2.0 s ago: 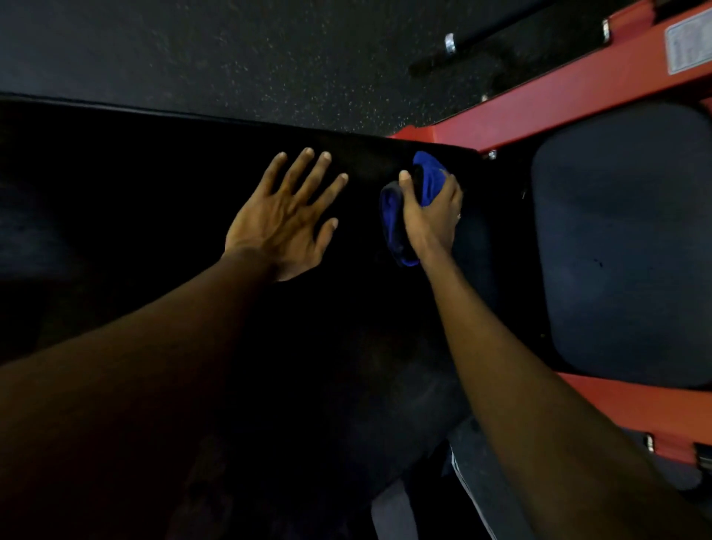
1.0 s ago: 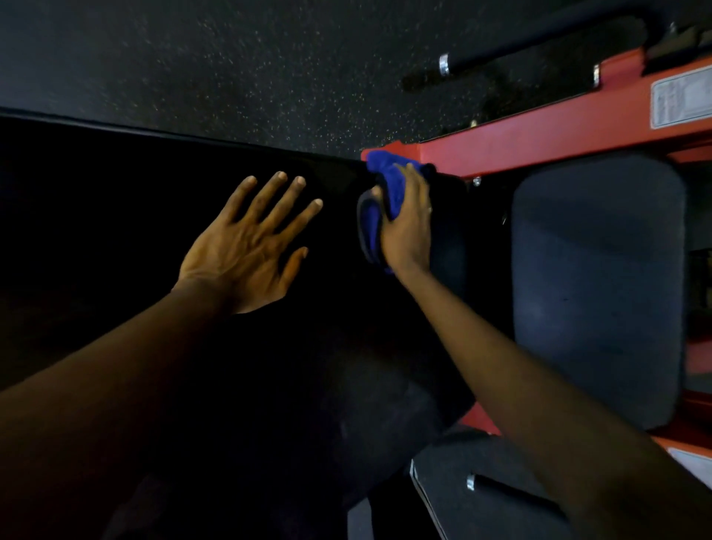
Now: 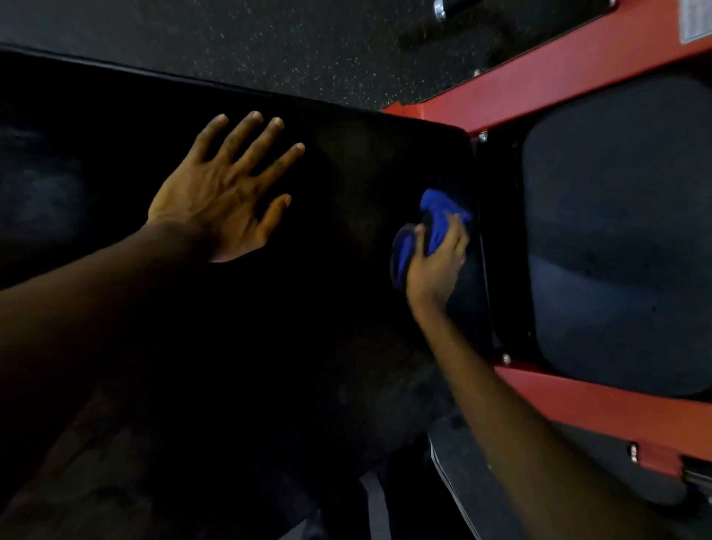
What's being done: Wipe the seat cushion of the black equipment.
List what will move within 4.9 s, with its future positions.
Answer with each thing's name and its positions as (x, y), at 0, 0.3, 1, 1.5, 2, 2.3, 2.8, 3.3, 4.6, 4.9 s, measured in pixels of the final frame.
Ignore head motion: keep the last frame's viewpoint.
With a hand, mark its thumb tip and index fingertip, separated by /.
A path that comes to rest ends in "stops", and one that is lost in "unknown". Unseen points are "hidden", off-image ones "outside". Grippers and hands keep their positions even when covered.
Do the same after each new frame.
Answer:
blue and gray cleaning cloth: (428, 236) (395, 314) (376, 366) (469, 345) (479, 337) (434, 297) (434, 242) (426, 222) (450, 334) (375, 427)
left hand: (287, 194)/(294, 135) (288, 195)/(294, 136) (287, 195)/(295, 134) (376, 246)/(378, 198) stops
right hand: (421, 228)/(445, 217) (389, 288)/(413, 269) (361, 358)/(386, 330) (465, 338)/(493, 337) (482, 324)/(505, 329) (430, 273)/(451, 259) (421, 235)/(442, 218) (413, 229)/(432, 208) (444, 322)/(468, 315) (355, 420)/(383, 385)

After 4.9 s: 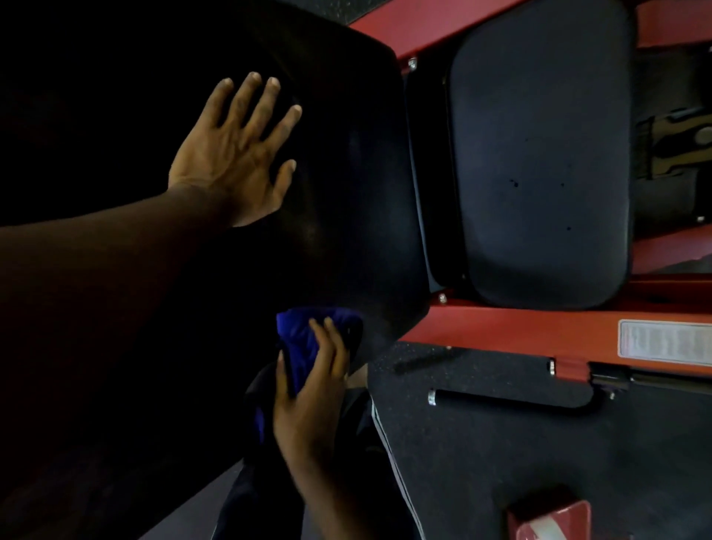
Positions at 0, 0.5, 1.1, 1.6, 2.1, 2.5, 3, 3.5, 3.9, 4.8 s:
blue and gray cleaning cloth: (303, 362) (394, 281) (407, 284) (361, 330) (313, 178) (176, 106) (5, 6) outside outside (179, 380)
left hand: (294, 158)/(292, 96) (281, 255)/(279, 212) (269, 314)/(272, 250) (271, 314)/(272, 249) (236, 342)/(251, 283) (230, 351)/(243, 289) (236, 346)/(242, 282) (234, 345)/(246, 277) (235, 346)/(247, 281) outside
right hand: (279, 356)/(310, 319) (395, 268)/(417, 266) (409, 265)/(428, 268) (354, 302)/(380, 286) (296, 157)/(330, 138) (128, 74)/(172, 34) outside outside outside (148, 369)/(168, 313)

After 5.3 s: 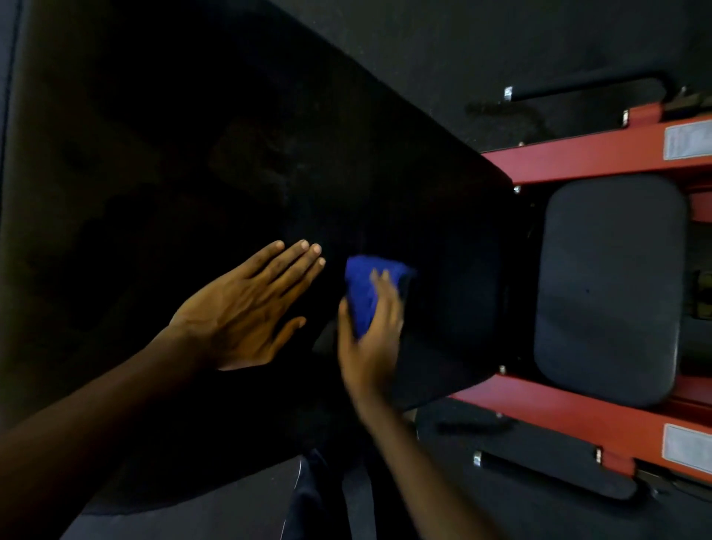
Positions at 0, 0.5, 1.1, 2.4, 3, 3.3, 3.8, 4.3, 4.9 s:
blue and gray cleaning cloth: (390, 265) (407, 199) (387, 316) (372, 382) (360, 392) (414, 251) (325, 336) (293, 174) (259, 120)

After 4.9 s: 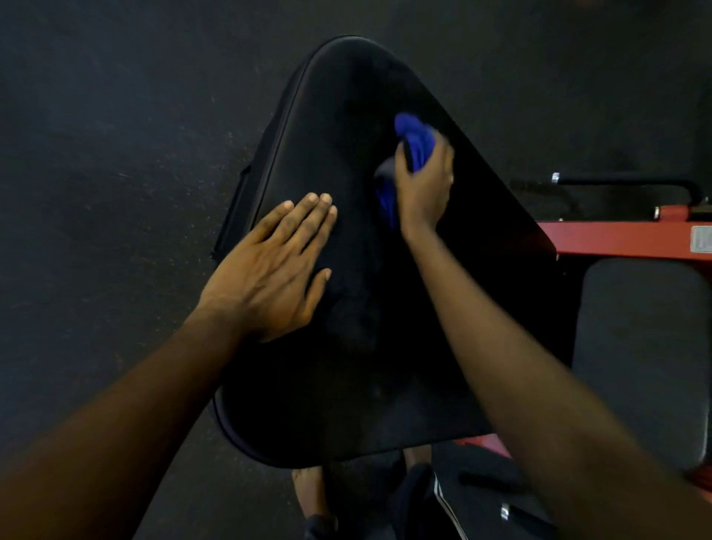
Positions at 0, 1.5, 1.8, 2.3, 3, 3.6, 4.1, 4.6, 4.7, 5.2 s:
blue and gray cleaning cloth: (405, 167) (364, 395) (388, 374) (399, 329) (442, 385) (486, 356) (450, 405) (440, 394) (444, 395) (479, 342)
left hand: (325, 267)/(325, 203) (321, 262)/(325, 202) (324, 264)/(327, 201) (356, 332)/(358, 273) (383, 357)/(380, 303) (384, 357)/(380, 301) (384, 358)/(380, 302) (417, 347)/(422, 298) (427, 336)/(430, 290) (428, 333)/(427, 287)
right hand: (400, 142)/(421, 133) (334, 401)/(359, 359) (370, 365)/(395, 331) (385, 331)/(408, 304) (424, 382)/(445, 354) (477, 354)/(495, 335) (475, 388)/(496, 362) (452, 378)/(455, 376) (453, 379)/(457, 372) (447, 377)/(474, 345)

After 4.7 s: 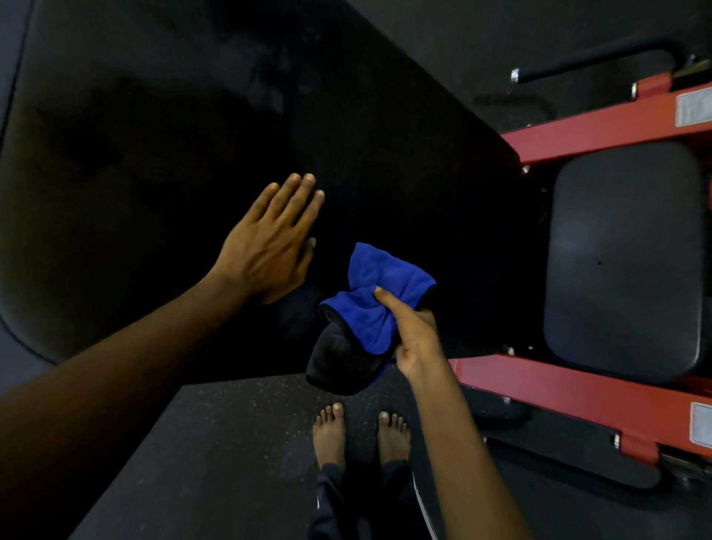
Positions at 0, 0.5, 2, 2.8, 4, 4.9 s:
blue and gray cleaning cloth: (367, 314) (382, 241) (430, 183) (438, 140) (422, 116) (438, 236)
left hand: (314, 239)/(315, 187) (317, 236)/(313, 185) (343, 188)/(339, 137) (342, 184)/(335, 127) (341, 188)/(336, 135) (343, 186)/(338, 134)
right hand: (371, 293)/(384, 290) (346, 284)/(379, 247) (407, 133)/(430, 125) (426, 86)/(442, 88) (392, 78)/(411, 59) (426, 190)/(442, 185)

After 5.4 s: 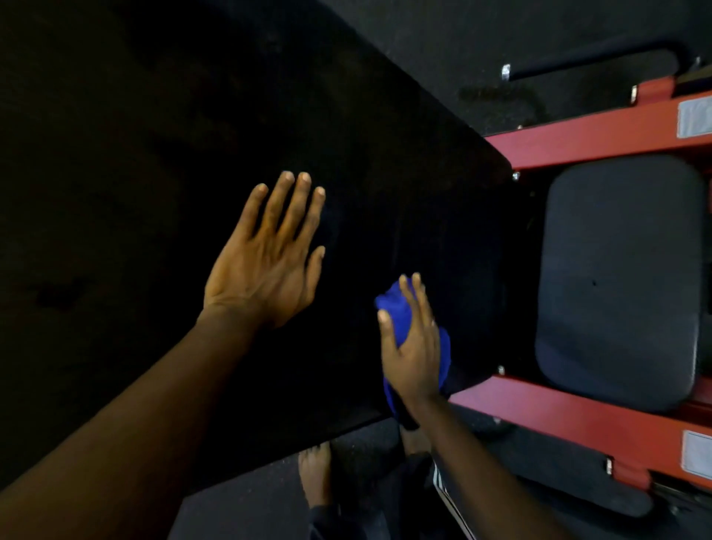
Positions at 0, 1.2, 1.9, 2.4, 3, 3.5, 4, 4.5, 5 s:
blue and gray cleaning cloth: (412, 349) (454, 189) (489, 178) (503, 208) (481, 185) (457, 153) (490, 179) (506, 268) (492, 255)
left hand: (321, 245)/(311, 181) (416, 170)/(414, 124) stops
right hand: (381, 312)/(402, 279) (437, 148)/(448, 136) (479, 127)/(490, 126) (510, 160)/(518, 173) (466, 131)/(476, 129) (432, 105)/(442, 97) (475, 134)/(485, 140) (514, 226)/(515, 244) (487, 210)/(497, 213)

